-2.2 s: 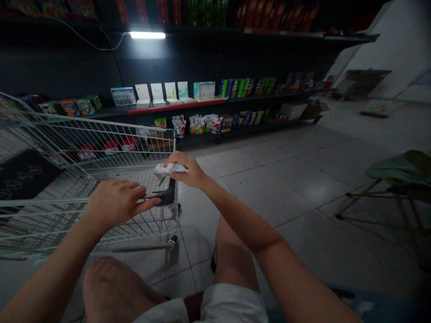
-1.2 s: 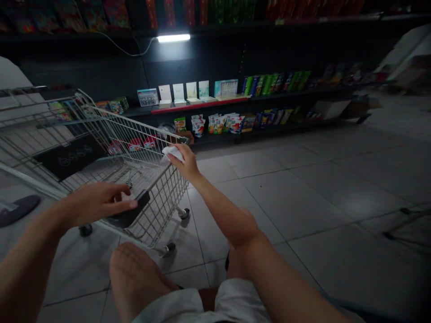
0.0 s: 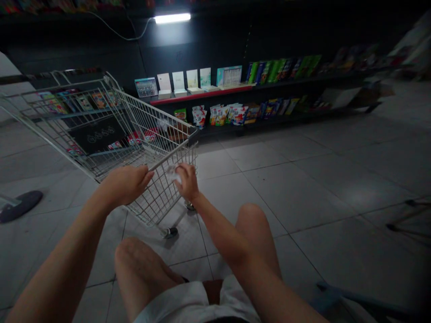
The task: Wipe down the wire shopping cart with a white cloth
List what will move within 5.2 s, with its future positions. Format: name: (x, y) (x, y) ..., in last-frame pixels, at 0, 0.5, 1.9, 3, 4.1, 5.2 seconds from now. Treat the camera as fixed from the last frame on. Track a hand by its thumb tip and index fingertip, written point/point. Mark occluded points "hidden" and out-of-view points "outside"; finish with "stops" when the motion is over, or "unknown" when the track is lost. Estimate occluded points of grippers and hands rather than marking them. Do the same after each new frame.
wire shopping cart: (125, 148) (130, 147) (135, 146) (126, 151) (126, 151) (119, 158)
white cloth: (176, 176) (189, 178) hidden (171, 229) (179, 192) (207, 148)
left hand: (153, 174)/(143, 182) (157, 172)/(147, 179) (163, 170)/(153, 177) (164, 170)/(155, 176) (164, 178)/(156, 175) (145, 196)/(132, 202)
right hand: (171, 180)/(172, 172) (181, 183)/(182, 176) unknown

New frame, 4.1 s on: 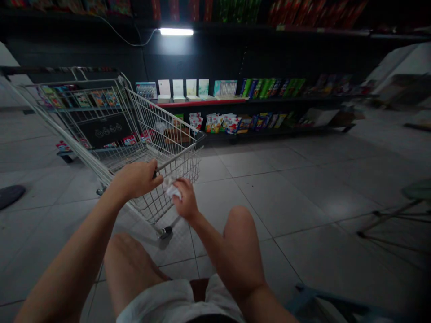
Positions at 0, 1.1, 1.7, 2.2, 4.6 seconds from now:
wire shopping cart: (128, 148) (121, 154) (104, 162) (110, 159) (124, 154)
white cloth: (174, 190) (201, 151) (185, 160) (170, 168) hidden
left hand: (161, 175)/(153, 172) (142, 190)/(129, 195) (172, 188)/(152, 174) (168, 187)/(153, 179) (183, 184)/(178, 180)
right hand: (174, 195)/(171, 184) (190, 149)/(194, 151) unknown

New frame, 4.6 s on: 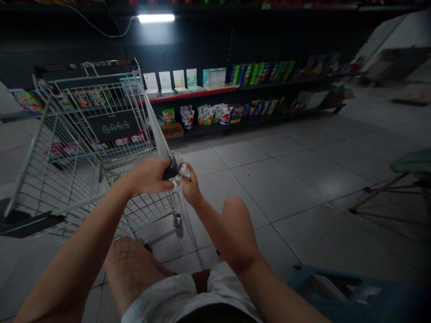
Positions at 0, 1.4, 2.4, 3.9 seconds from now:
wire shopping cart: (104, 157) (96, 159) (131, 153) (146, 145)
white cloth: hidden (145, 122) (142, 211) (179, 150)
left hand: (172, 182)/(167, 178) (167, 194)/(152, 193) (136, 183)/(136, 195) (134, 173)/(138, 172)

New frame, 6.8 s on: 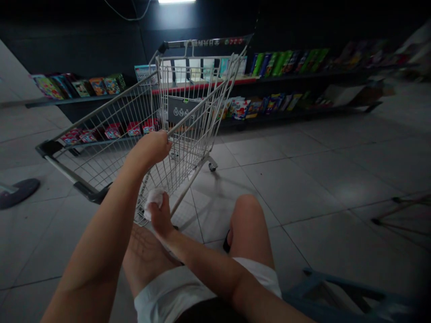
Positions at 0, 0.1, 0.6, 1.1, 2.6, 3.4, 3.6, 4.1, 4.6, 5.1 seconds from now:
white cloth: (154, 201) (151, 201) (158, 206) (166, 181) (172, 173) (185, 161) (188, 157) (191, 160) (205, 130) (226, 112)
left hand: (169, 143)/(165, 143) (170, 142)/(164, 142) (172, 139)/(165, 147) (166, 128)/(164, 144) (159, 139)/(163, 148) (163, 141)/(165, 151) (167, 142)/(167, 152) stops
right hand: (155, 205)/(157, 196) (150, 212)/(150, 202) (154, 217)/(150, 209) (162, 187)/(162, 179) (174, 177)/(167, 173) unknown

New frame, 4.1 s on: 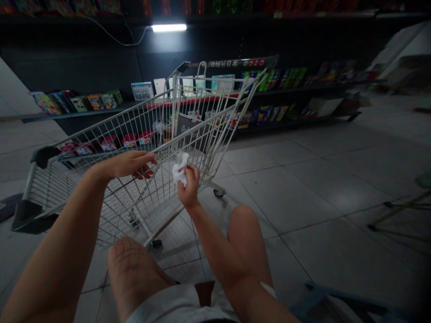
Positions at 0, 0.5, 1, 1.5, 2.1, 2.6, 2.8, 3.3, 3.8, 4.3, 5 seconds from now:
wire shopping cart: (156, 154) (156, 149) (156, 148) (155, 146) (154, 147) (148, 154) (148, 155) (148, 156) (146, 159) (142, 160) (138, 164)
white cloth: (181, 171) (194, 142) (214, 125) (227, 116) (158, 149) (219, 120) (222, 120) (193, 176) (179, 192) (157, 217) (186, 168)
left hand: (156, 155)/(156, 164) (156, 153)/(156, 164) (157, 153)/(156, 164) (159, 153)/(156, 163) (159, 163)/(153, 168) (142, 175)/(138, 179) (139, 166)/(136, 173) (181, 148)/(176, 158) (181, 146)/(175, 156) (180, 147)/(175, 157) (175, 141)/(172, 155)
right hand: (180, 175)/(179, 167) (198, 148)/(196, 139) (213, 133)/(212, 125) (222, 123)/(222, 114) (171, 142)/(164, 140) (220, 117)/(217, 110) (222, 121)/(222, 110) (191, 180)/(190, 173) (176, 196)/(175, 189) (161, 205)/(162, 208) (183, 175)/(184, 167)

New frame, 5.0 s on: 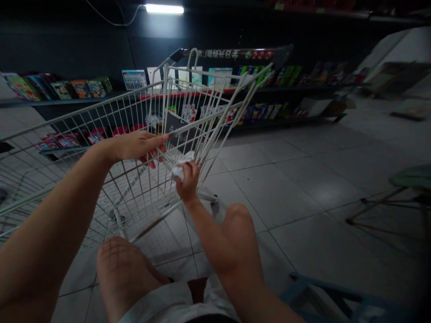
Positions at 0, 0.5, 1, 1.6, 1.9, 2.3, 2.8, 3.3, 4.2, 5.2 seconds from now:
wire shopping cart: (128, 163) (129, 166) (123, 166) (134, 162) (136, 163) (134, 163) (117, 173) (107, 179) (102, 181) (114, 176)
white cloth: (182, 167) (236, 98) (185, 192) (205, 150) (199, 155) (192, 161) (174, 187) (189, 129) (184, 166) outside
left hand: (171, 138)/(166, 153) (155, 149)/(153, 162) (146, 143)/(143, 149) (206, 121)/(194, 135) (207, 119)/(194, 136) (207, 116)/(192, 136) (206, 120)/(185, 138) (192, 156)/(176, 146) (179, 163)/(170, 153) (193, 154)/(172, 151)
right hand: (178, 174)/(179, 166) (237, 111)/(238, 97) (188, 178)/(189, 171) (202, 157)/(204, 148) unknown

